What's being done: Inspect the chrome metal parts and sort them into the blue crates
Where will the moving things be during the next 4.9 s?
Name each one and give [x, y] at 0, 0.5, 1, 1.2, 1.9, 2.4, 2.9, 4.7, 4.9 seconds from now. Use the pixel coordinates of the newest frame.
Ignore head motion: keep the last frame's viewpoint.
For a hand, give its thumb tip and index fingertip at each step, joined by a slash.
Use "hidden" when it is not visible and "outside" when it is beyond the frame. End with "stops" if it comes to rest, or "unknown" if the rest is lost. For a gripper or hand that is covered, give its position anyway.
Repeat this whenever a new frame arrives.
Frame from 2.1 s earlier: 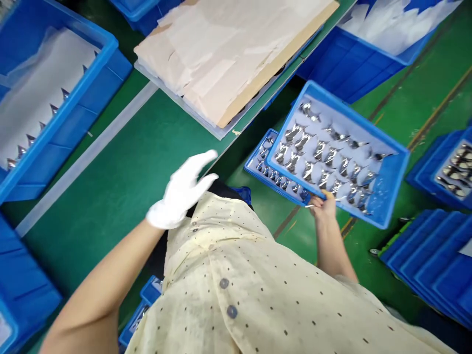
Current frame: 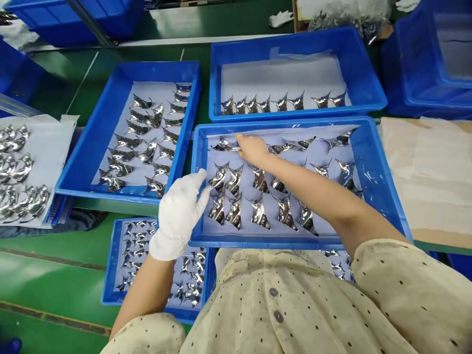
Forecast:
slim pen with blue end: hidden [282, 143] [287, 141] [282, 141] [279, 152] [290, 130] [283, 136] [246, 151] [242, 150]
pointed chrome metal part: [226, 146] [248, 143] [252, 160] [252, 159] [245, 148] [251, 159] [248, 154] [85, 134] [93, 122]
left hand: [209, 186]/[206, 171] [242, 149]/[241, 153] [267, 165]/[257, 165] [267, 165]/[255, 164] [246, 148]/[247, 156] [240, 142]/[245, 163] [246, 144]/[247, 160] [80, 135]/[83, 146] [85, 124]/[89, 131]
right hand: [241, 151]/[238, 139] [256, 145]/[263, 128] [265, 134]/[255, 140] [262, 135]/[253, 145] [257, 146]/[252, 152] [258, 130]/[252, 136] [247, 139]/[247, 139] [244, 150]/[246, 154] [242, 154]/[244, 153]

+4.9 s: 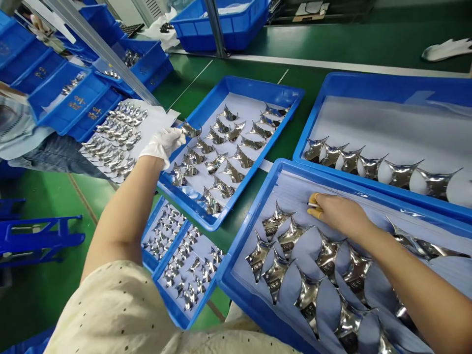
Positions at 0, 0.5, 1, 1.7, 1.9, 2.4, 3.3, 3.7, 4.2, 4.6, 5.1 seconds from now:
slim pen with blue end: [313, 206] [307, 203] [305, 200] [304, 194] [302, 195] [308, 196] [370, 256] outside outside outside outside
pointed chrome metal part: [189, 129] [211, 121] [229, 114] stops
pointed chrome metal part: [275, 220] [275, 220] [275, 220] [275, 220] [275, 220] [275, 220] [294, 221] [351, 225] [340, 235] [337, 236] [342, 237]
right hand: [311, 210]/[314, 209] [308, 219]/[308, 206] [305, 219]/[307, 205] [302, 215]/[308, 202] [303, 216]/[308, 203] [303, 216]/[308, 202] [327, 240]/[319, 236] [423, 313]/[397, 272] [419, 306]/[374, 268] [403, 296]/[369, 265] [395, 292]/[380, 284]

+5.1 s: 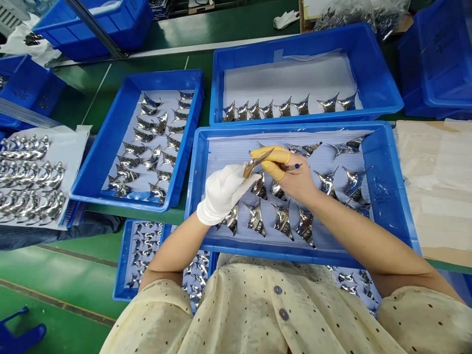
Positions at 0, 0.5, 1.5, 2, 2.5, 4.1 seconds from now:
slim pen with blue end: [293, 167] [286, 182] [287, 179] [285, 182] hidden hidden
pointed chrome metal part: [256, 162] [252, 166] [254, 164] [253, 164] [251, 168] [238, 168]
left hand: [257, 176]/[249, 174] [244, 168]/[245, 159] [244, 170]/[249, 155] [243, 168]/[245, 158] [245, 162]/[246, 174] [234, 161]/[232, 157]
right hand: [260, 164]/[254, 165] [256, 177]/[251, 173] [255, 178]/[252, 174] [254, 178]/[252, 176] [254, 160]/[255, 166] [265, 167]/[262, 166]

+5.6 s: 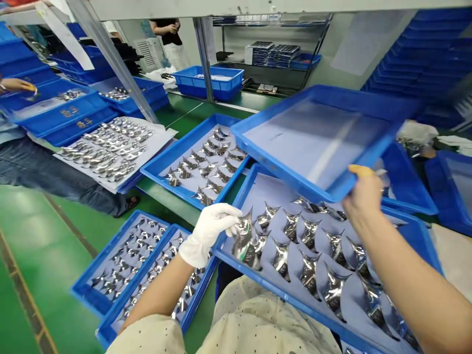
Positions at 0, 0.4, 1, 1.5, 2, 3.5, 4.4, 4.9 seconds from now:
blue crate with torn white liner: [323, 138] [275, 143] [208, 151] [219, 147] [222, 151] stops
slim pen with blue end: hidden hidden [227, 184] [233, 186] [257, 188] [358, 218] [350, 217] [345, 218]
pointed chrome metal part: [242, 234] [173, 252] [152, 182] [199, 179] [188, 193] [199, 191] stops
pointed chrome metal part: [243, 234] [243, 234] [243, 234] [243, 234] [243, 234] [309, 210] [306, 211] [305, 211]
left hand: [242, 219]/[240, 216] [168, 231]/[169, 229] [140, 180]/[134, 175] [191, 172]/[189, 169] [192, 188]/[189, 181] [322, 226]/[318, 215] [311, 198]/[299, 210] [308, 198]/[298, 205]

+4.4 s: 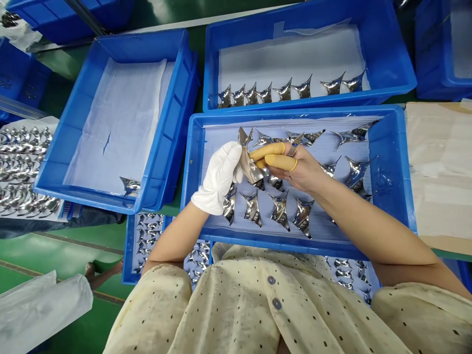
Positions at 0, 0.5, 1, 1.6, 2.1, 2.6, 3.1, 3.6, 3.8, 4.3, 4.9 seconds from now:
slim pen with blue end: [294, 148] [289, 152] [274, 170] hidden hidden hidden hidden [306, 140] [295, 140] [281, 146] [286, 146]
pointed chrome metal part: [249, 159] [247, 160] [252, 153] [220, 145] [293, 96] [352, 55] stops
pointed chrome metal part: [311, 138] [311, 138] [311, 138] [311, 138] [311, 138] [311, 138] [311, 138] [260, 170] [243, 157] [242, 157] [245, 152]
left hand: [243, 143]/[242, 161] [240, 144]/[241, 155] [236, 136]/[248, 148] [229, 135]/[235, 138] [225, 138]/[231, 134] [225, 136]/[230, 134] [235, 142]/[238, 140] [268, 183]/[267, 164] [257, 162]/[248, 156] [263, 171]/[245, 152] [254, 164]/[244, 156]
right hand: [261, 161]/[250, 160] [254, 168]/[246, 162] [262, 155]/[269, 160] [249, 170]/[246, 162] unknown

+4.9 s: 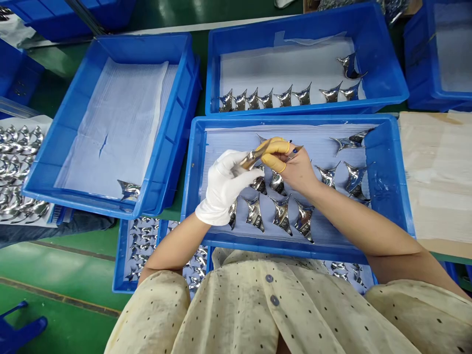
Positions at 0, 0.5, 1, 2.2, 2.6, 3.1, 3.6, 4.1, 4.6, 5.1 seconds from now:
slim pen with blue end: [293, 152] [269, 149] hidden hidden [274, 153] [293, 121] [283, 134] [192, 151] [131, 163] [209, 136]
pointed chrome metal part: [252, 157] [244, 160] [248, 163] [245, 162] [244, 162] [255, 161] [251, 162] [234, 151] [116, 170] [133, 173]
pointed chrome metal part: [273, 145] [273, 145] [273, 145] [273, 145] [273, 145] [273, 145] [273, 145] [273, 145] [234, 144] [201, 143]
left hand: [261, 170]/[250, 161] [245, 154]/[249, 157] [252, 157]/[251, 159] [246, 152]/[244, 155] [241, 153]/[242, 157] [228, 147]/[248, 164] [246, 151]/[246, 166] [229, 140]/[240, 148] unknown
right hand: [259, 160]/[258, 159] [272, 152]/[257, 152] [262, 161]/[251, 158] [256, 163]/[250, 162] [261, 165]/[258, 151] [270, 130]/[260, 139] [252, 139]/[249, 137] [252, 182]/[251, 172] [140, 167]/[140, 165] [197, 151]/[208, 149]

